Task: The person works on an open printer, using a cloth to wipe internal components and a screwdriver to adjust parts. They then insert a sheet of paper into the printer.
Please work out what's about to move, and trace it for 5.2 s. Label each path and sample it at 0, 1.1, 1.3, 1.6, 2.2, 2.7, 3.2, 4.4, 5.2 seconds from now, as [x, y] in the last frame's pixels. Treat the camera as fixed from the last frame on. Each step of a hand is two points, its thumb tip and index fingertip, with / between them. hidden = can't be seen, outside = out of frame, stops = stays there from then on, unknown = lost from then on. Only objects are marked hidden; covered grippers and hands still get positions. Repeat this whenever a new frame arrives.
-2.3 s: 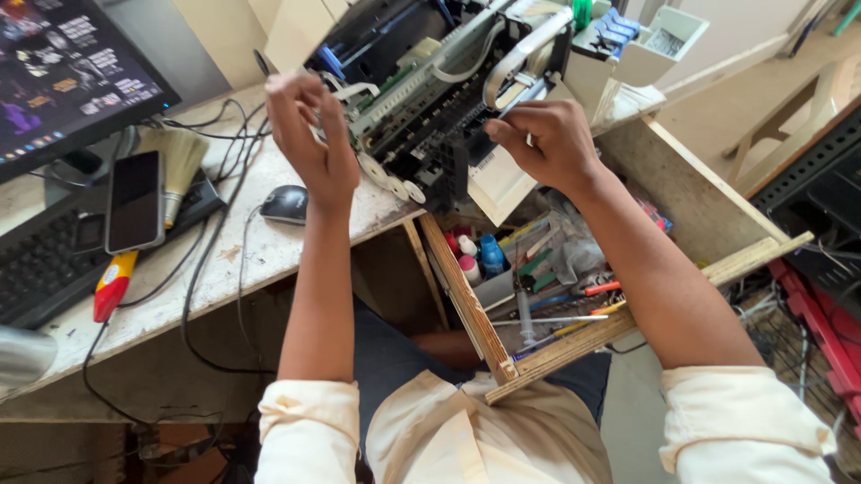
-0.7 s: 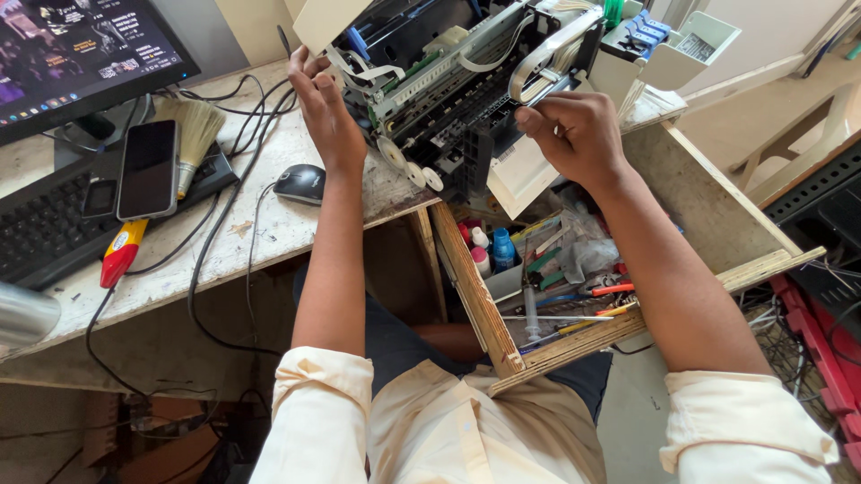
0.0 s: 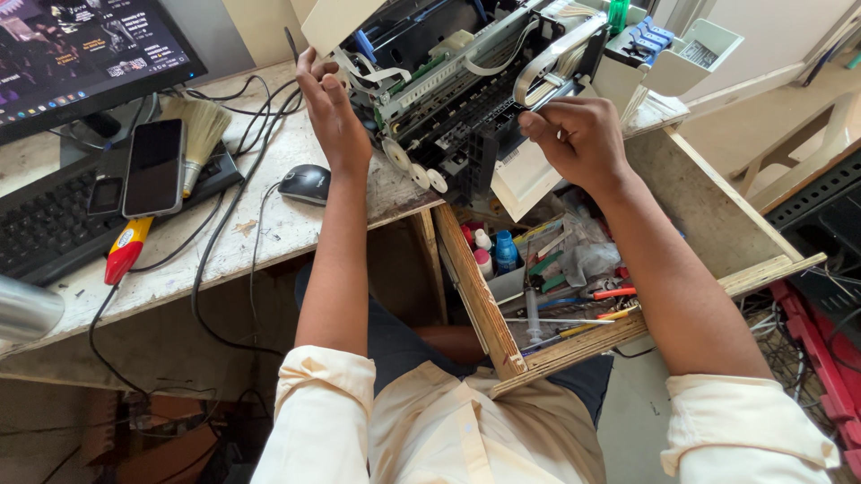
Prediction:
left hand: [328, 79]/[314, 47] [330, 77]/[315, 47] [331, 76]/[315, 47] [330, 76]/[315, 48] [329, 76]/[315, 49] [333, 75]/[315, 48] [340, 72]/[316, 50] stops
right hand: [521, 119]/[535, 132] [519, 119]/[533, 132] [519, 120]/[532, 132] [519, 119]/[531, 131] [520, 125]/[553, 147] [519, 134]/[548, 147] [517, 133]/[549, 149] [524, 133]/[557, 152] [523, 134]/[558, 153]

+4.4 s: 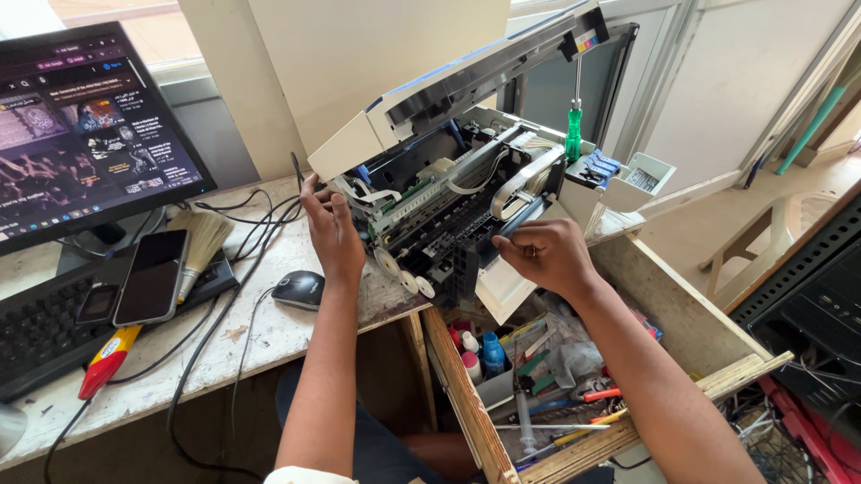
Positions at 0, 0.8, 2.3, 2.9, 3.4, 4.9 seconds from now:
right hand: [496, 241]/[528, 256] [496, 241]/[528, 257] [504, 229]/[510, 210] [501, 235]/[503, 210] [499, 235]/[503, 211] [496, 235]/[500, 227]

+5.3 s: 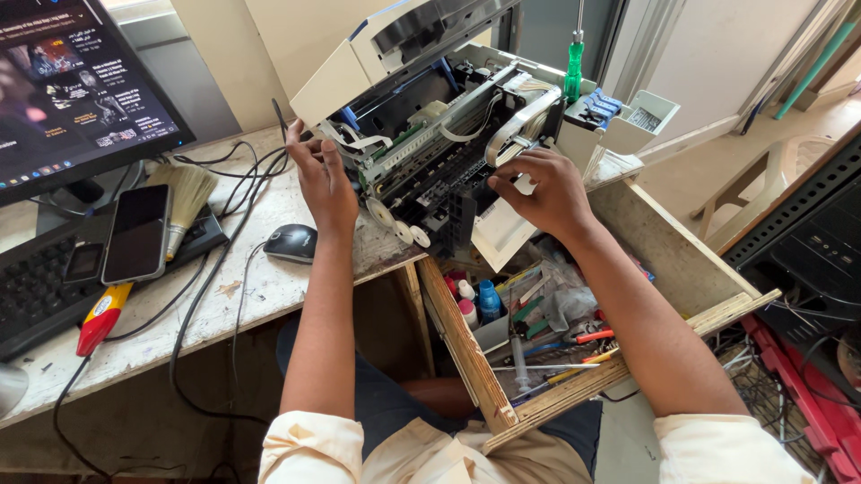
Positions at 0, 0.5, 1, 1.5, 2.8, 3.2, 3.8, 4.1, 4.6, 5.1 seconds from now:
long yellow screwdriver: [579, 368] [579, 368] [579, 368] [579, 368] [579, 368] [580, 374] [593, 299] [608, 259] [612, 213] [646, 172]
right hand: [492, 181]/[498, 175] [491, 181]/[497, 175] [491, 182]/[496, 175] [491, 179]/[501, 179] [610, 366]/[607, 349] [611, 364]/[612, 360] [659, 304]/[650, 292] [673, 292]/[663, 286] [646, 253]/[644, 242] [649, 223]/[647, 229]

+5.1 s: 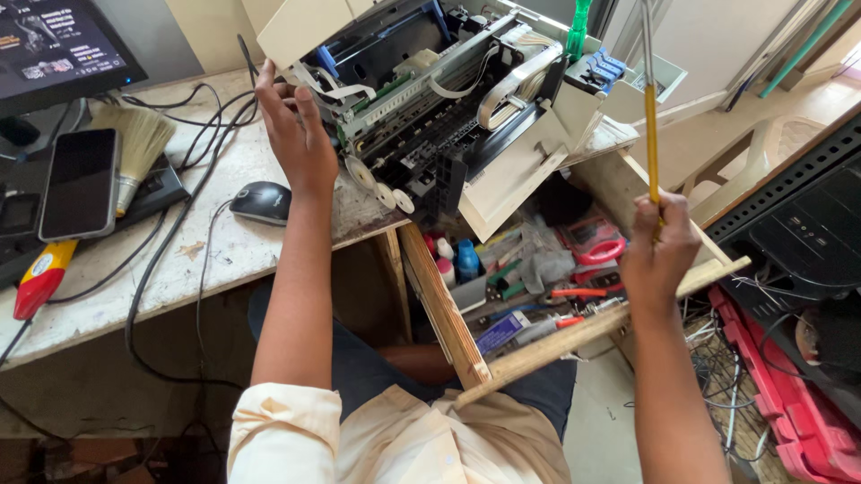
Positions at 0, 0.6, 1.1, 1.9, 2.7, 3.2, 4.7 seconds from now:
long yellow screwdriver: [652, 141] [597, 110] [587, 124] [587, 174] [550, 175] [535, 153] [533, 150]
wooden tool drawer: [558, 276] [550, 257] stops
left hand: [301, 89]/[273, 60] [451, 182]/[400, 132] [473, 171]/[457, 142] [313, 122]/[312, 103] [332, 138]/[321, 105] [327, 139]/[318, 105] [329, 140]/[325, 108]
right hand: [647, 197]/[642, 202] [605, 167]/[606, 172] [604, 174]/[606, 171] [611, 246]/[618, 221] [590, 226]/[593, 205] [572, 197]/[575, 176] [572, 194]/[575, 175]

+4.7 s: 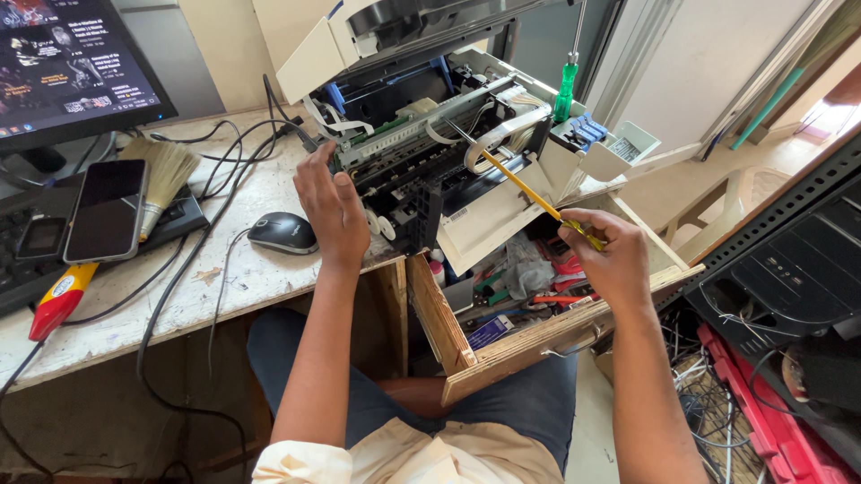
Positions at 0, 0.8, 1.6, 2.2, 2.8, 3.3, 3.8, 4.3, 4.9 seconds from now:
right hand: [562, 231]/[565, 214] [566, 216]/[565, 204] [555, 218]/[567, 212] [558, 228]/[578, 209] [557, 230]/[554, 227] [551, 231]/[568, 211] [549, 239]/[572, 211] [550, 238]/[569, 216] [547, 239]/[576, 233]

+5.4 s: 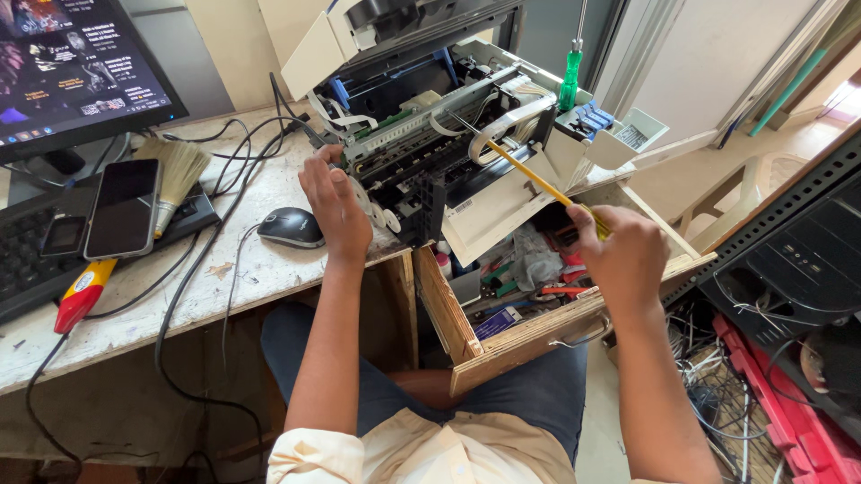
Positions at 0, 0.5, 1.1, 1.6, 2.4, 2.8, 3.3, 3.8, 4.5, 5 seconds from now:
long yellow screwdriver: [530, 175] [531, 176] [530, 172] [527, 178] [529, 172] [525, 177] [581, 203] [601, 264] [554, 288] [544, 299]
right hand: [568, 208]/[592, 212] [557, 219]/[585, 215] [563, 215]/[586, 206] [565, 211]/[574, 223] [563, 208]/[586, 210] [553, 214]/[574, 205] [618, 242]/[634, 229] [669, 293]/[672, 266] [598, 221]/[597, 215] [572, 255]/[590, 235]

